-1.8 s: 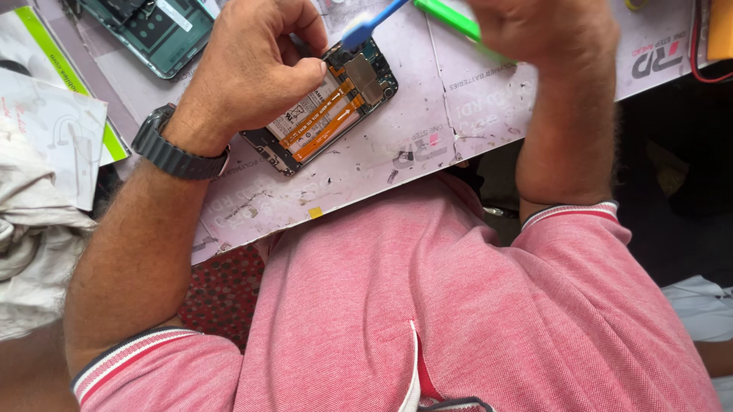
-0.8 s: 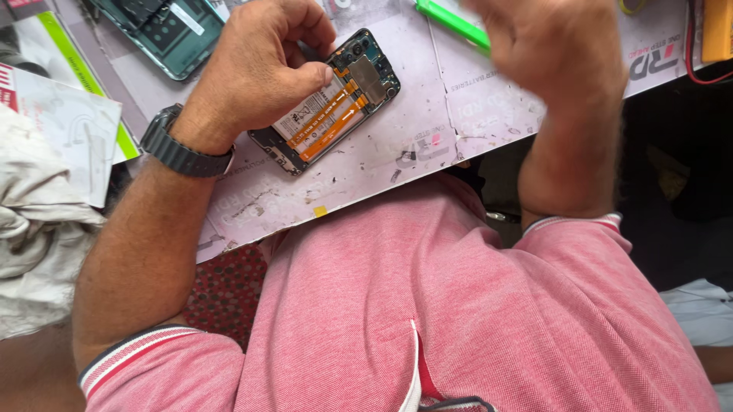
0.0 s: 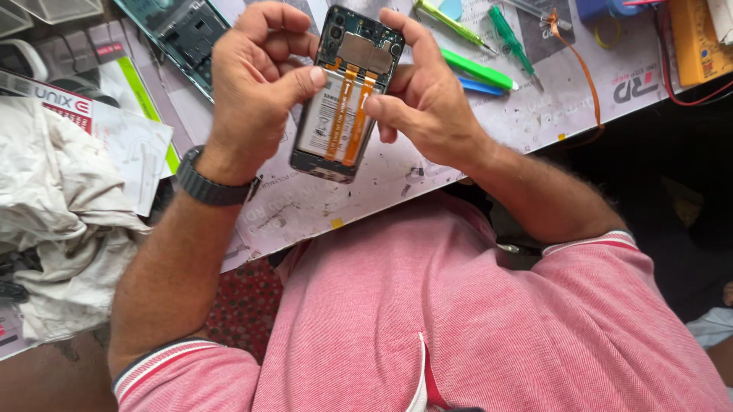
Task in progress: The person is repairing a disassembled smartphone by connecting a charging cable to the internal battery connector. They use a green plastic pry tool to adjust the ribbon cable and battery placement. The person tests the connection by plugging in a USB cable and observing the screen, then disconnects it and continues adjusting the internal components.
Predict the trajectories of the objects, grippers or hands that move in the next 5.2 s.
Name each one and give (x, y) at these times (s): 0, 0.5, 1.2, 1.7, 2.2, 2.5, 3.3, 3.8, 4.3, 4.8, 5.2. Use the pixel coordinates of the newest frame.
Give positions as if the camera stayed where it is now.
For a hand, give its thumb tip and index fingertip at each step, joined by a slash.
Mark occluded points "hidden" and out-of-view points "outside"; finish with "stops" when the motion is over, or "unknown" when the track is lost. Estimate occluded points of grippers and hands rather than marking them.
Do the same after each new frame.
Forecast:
opened smartphone with exposed battery: (346, 95) (350, 102) (352, 105) (354, 109) (357, 113) (351, 114) (351, 107) (353, 101) (349, 99) (341, 90) (338, 91)
left hand: (324, 73)/(306, 23) (311, 65)/(330, 43) (312, 67)/(331, 51) (302, 73)/(332, 60) (323, 86)/(338, 73) (321, 88)/(329, 76) (309, 79)/(319, 57) (309, 74)/(314, 36) (311, 79)/(311, 40) (305, 65)/(304, 39) (300, 66)/(306, 40)
right hand: (373, 107)/(389, 18) (374, 98)/(375, 22) (375, 100)/(374, 26) (376, 103)/(369, 34) (378, 101)/(360, 60) (373, 104)/(359, 64) (370, 96)/(360, 46) (367, 85)/(356, 27) (364, 88)/(357, 32) (360, 85)/(361, 27) (356, 89)/(356, 28)

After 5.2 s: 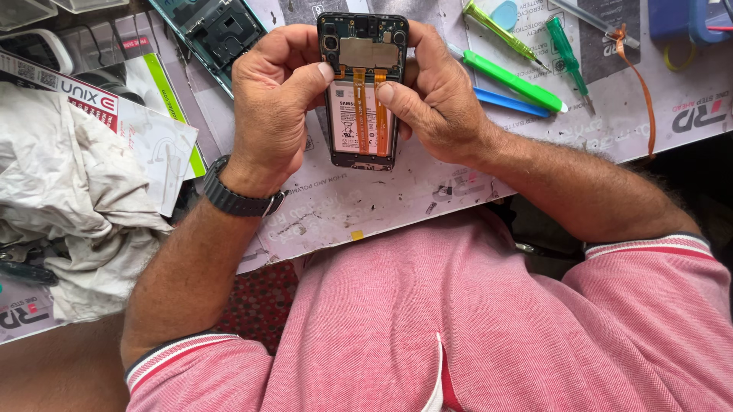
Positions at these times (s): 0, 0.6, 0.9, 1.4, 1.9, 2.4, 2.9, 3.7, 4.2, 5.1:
left hand: (324, 67)/(332, 40) (325, 69)/(331, 58) (326, 71)/(330, 64) stops
right hand: (382, 90)/(383, 27) (382, 90)/(383, 30) (381, 89)/(377, 41) (380, 88)/(377, 49) stops

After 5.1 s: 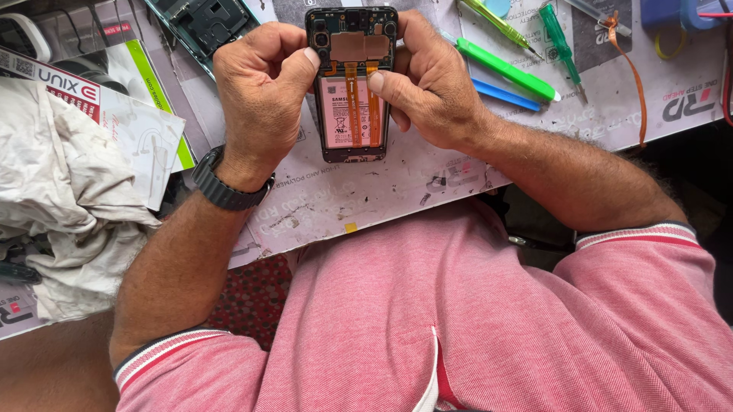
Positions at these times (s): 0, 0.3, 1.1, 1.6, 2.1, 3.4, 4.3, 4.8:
left hand: (309, 49)/(320, 52) (306, 52)/(321, 53) (297, 52)/(319, 54) (305, 50)/(316, 56) (311, 56)/(322, 55) (333, 70)/(327, 66) (339, 67)/(336, 61) (323, 77)/(332, 76)
right hand: (372, 77)/(369, 35) (374, 78)/(370, 38) (374, 80)/(369, 37) (372, 80)/(366, 37) (376, 77)/(370, 33) (359, 75)/(358, 40) (363, 75)/(355, 65) (386, 81)/(393, 80)

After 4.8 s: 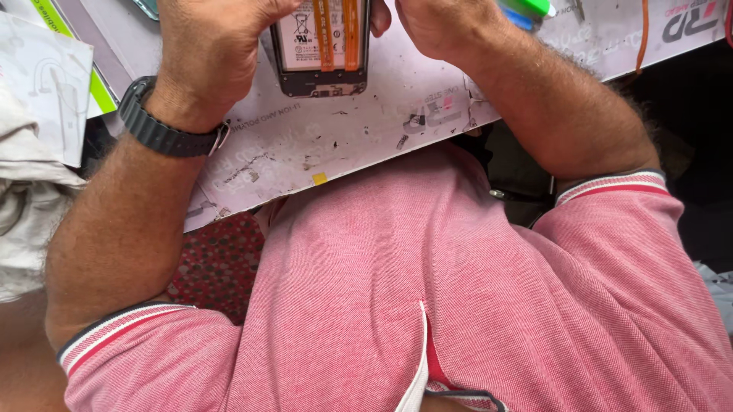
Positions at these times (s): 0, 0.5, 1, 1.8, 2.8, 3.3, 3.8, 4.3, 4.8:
opened smartphone with exposed battery: (322, 29) outside outside outside (309, 2) (306, 6) (310, 12) (300, 1) outside
left hand: (279, 3)/(290, 2) outside outside outside outside outside outside outside outside
right hand: (357, 14)/(365, 14) (352, 60)/outside (359, 26)/outside (371, 9)/outside (378, 20)/(347, 17) unknown

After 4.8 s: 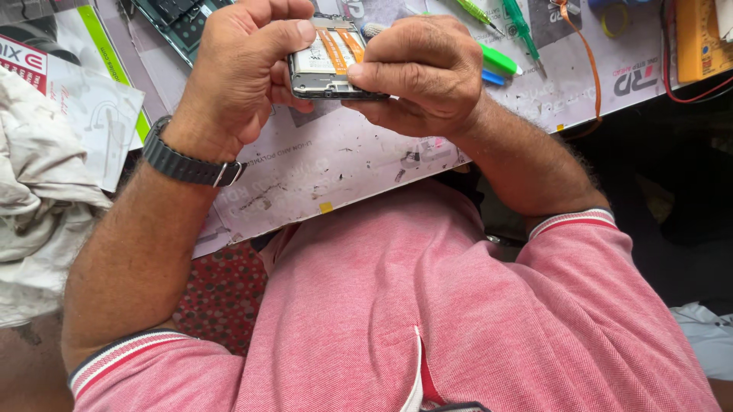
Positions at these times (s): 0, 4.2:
opened smartphone with exposed battery: (332, 57) (290, 12)
left hand: (303, 24)/(313, 10) (273, 2)/(251, 17)
right hand: (342, 103)/(357, 73) (437, 6)/(440, 6)

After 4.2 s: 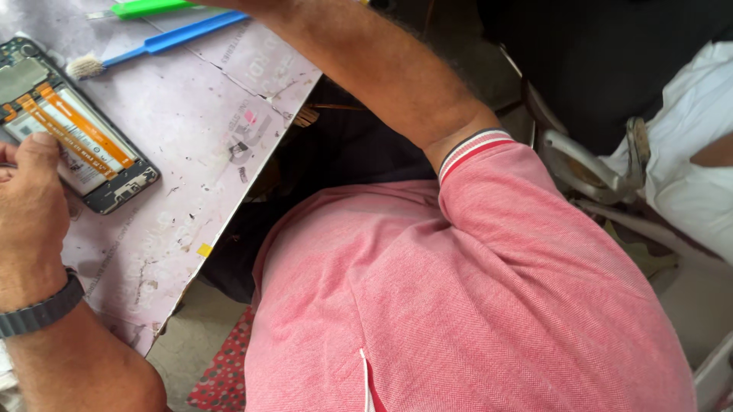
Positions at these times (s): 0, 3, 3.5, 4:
opened smartphone with exposed battery: (66, 124) (49, 149) (66, 132) (88, 116)
left hand: (40, 133)/(38, 160) (16, 141)/outside (34, 129)/(22, 126) (41, 107)/(34, 107)
right hand: (158, 10)/(159, 8) (170, 97)/(159, 78) unknown

